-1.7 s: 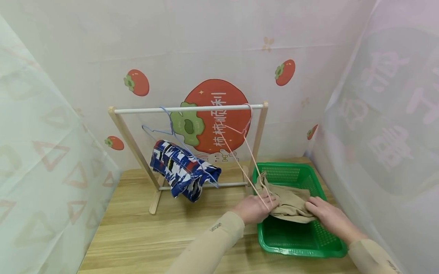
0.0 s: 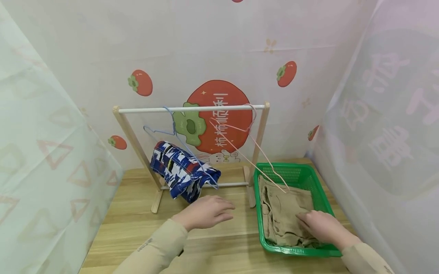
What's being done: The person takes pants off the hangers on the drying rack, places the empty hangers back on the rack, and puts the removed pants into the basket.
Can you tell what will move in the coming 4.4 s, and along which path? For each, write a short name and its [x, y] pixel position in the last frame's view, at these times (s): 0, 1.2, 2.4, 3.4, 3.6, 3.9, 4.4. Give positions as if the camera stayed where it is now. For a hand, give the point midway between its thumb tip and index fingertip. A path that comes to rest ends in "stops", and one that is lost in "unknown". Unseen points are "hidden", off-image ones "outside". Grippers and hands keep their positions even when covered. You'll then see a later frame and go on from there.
blue, white and red patterned shorts: [182, 170] [189, 167] [189, 164] stops
left hand: [231, 214] [186, 167] [198, 173] [199, 175] [200, 176] [205, 180] [205, 183]
right hand: [296, 228] [242, 194] [212, 187] [204, 182] [205, 180] stops

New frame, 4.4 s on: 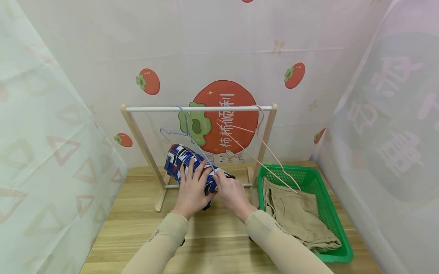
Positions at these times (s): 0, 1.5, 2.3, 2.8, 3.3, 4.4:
blue, white and red patterned shorts: [194, 163] [195, 166] [195, 167] [195, 164] [197, 163] [199, 175]
blue wire hanger: [188, 135] [191, 137] [192, 137] [197, 134] [198, 130] [200, 146]
left hand: [209, 183] [199, 185] [197, 186] [199, 184] [202, 183] [207, 196]
right hand: [211, 179] [213, 180] [216, 181] [219, 178] [223, 176] [231, 189]

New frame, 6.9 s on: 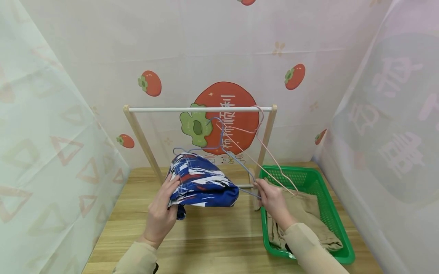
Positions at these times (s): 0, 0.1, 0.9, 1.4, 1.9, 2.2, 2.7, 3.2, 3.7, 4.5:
blue, white and red patterned shorts: [202, 183] [202, 182] [199, 195] [199, 196] [202, 199] [201, 199] [204, 198] [211, 197] [222, 196] [247, 202]
blue wire hanger: [222, 148] [222, 148] [225, 145] [226, 137] [224, 135] stops
left hand: [174, 189] [173, 190] [172, 195] [174, 197] [177, 198] [177, 198] [179, 197] [189, 195] [204, 200] [235, 213]
right hand: [251, 187] [251, 187] [257, 183] [256, 178] [252, 176] [249, 176] [251, 179] [227, 214] [239, 202] [267, 215]

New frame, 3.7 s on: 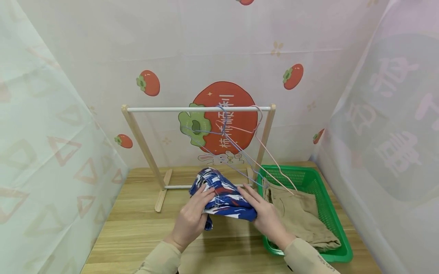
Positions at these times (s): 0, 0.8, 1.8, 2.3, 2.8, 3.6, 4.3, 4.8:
blue, white and red patterned shorts: [222, 196] [247, 202] [280, 195] [286, 194] [293, 189] [304, 188] [301, 199] hidden
left hand: [205, 201] [235, 214] [263, 204] [261, 196] [268, 189] [281, 192] [277, 202] unknown
right hand: [239, 202] [267, 215] [301, 207] [308, 200] [318, 195] [330, 195] [327, 214] unknown

